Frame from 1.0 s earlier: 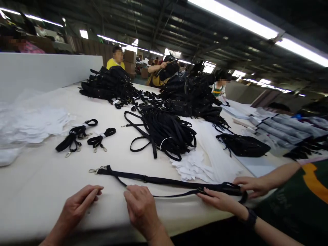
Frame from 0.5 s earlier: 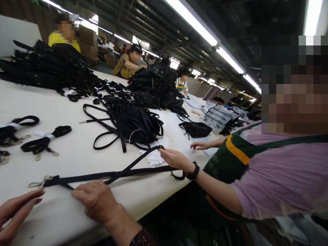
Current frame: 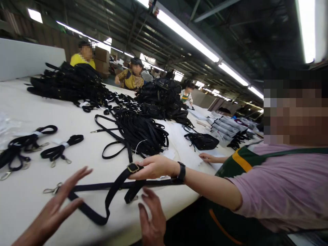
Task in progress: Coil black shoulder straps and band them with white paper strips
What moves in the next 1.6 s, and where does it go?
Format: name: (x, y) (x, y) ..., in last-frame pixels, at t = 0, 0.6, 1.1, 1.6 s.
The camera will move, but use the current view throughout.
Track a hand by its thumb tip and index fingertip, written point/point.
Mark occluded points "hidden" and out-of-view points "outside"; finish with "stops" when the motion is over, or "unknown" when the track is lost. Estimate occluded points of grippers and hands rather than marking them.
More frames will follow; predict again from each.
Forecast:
black shoulder strap with metal clips: (117, 186) (97, 179) (62, 191) (78, 167)
left hand: (83, 194)/(85, 170) (99, 171)/(103, 172) (70, 129)/(69, 122) (55, 143)/(79, 147)
right hand: (141, 207)/(142, 192) (110, 181)/(110, 161) (47, 203)/(63, 171) (80, 143)/(86, 139)

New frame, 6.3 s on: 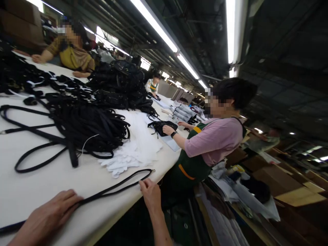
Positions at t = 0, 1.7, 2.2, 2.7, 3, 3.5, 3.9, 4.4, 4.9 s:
black shoulder strap with metal clips: (92, 198) (76, 201) (18, 168) outside outside outside outside outside outside
right hand: (141, 179)/(141, 182) (125, 192)/(124, 195) (46, 195)/(42, 195) (16, 188)/(15, 182) (9, 196)/(2, 190) (17, 243)/(21, 204) (44, 217)/(32, 211) (64, 205)/(60, 202) (56, 222)/(51, 212)

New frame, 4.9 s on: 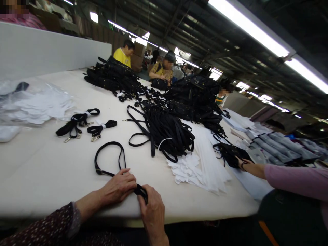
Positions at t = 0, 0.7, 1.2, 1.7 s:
black shoulder strap with metal clips: (119, 171) (128, 186) (127, 184) (128, 188)
left hand: (133, 187)/(136, 189) (113, 188)/(118, 185) (116, 188)/(120, 186) (117, 192)/(121, 190)
right hand: (142, 195)/(142, 185) (159, 186)/(155, 185) (159, 181)/(156, 182) (145, 182)/(150, 192)

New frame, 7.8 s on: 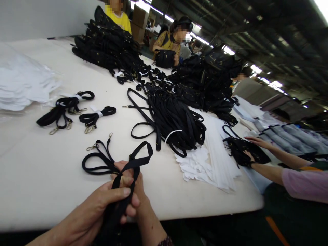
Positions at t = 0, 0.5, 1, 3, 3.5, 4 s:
black shoulder strap with metal clips: (123, 188) (123, 186) hidden (93, 136) outside outside
left hand: (134, 187)/(134, 186) (121, 180)/(131, 173) unknown

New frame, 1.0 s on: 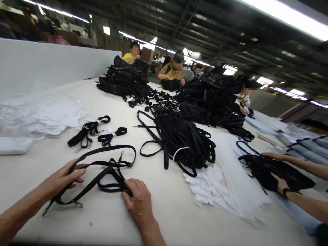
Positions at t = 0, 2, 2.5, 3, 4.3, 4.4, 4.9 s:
black shoulder strap with metal clips: hidden (106, 155) outside outside stops
black shoulder strap with metal clips: (115, 180) hidden hidden (117, 177) (123, 193) stops

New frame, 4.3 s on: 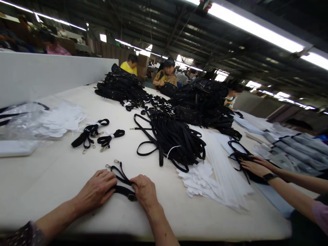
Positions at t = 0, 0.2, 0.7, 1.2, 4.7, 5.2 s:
black shoulder strap with metal clips: (122, 186) (125, 188) (123, 187) (125, 179) (137, 180) hidden
left hand: (113, 187)/(115, 187) (113, 185)/(119, 186) (115, 188)/(116, 189) (122, 178)/(129, 173) (139, 181)/(138, 181) unknown
right hand: (134, 183)/(130, 180) (135, 184)/(130, 184) (126, 192)/(129, 185) (131, 180)/(128, 178) (143, 182)/(140, 181) unknown

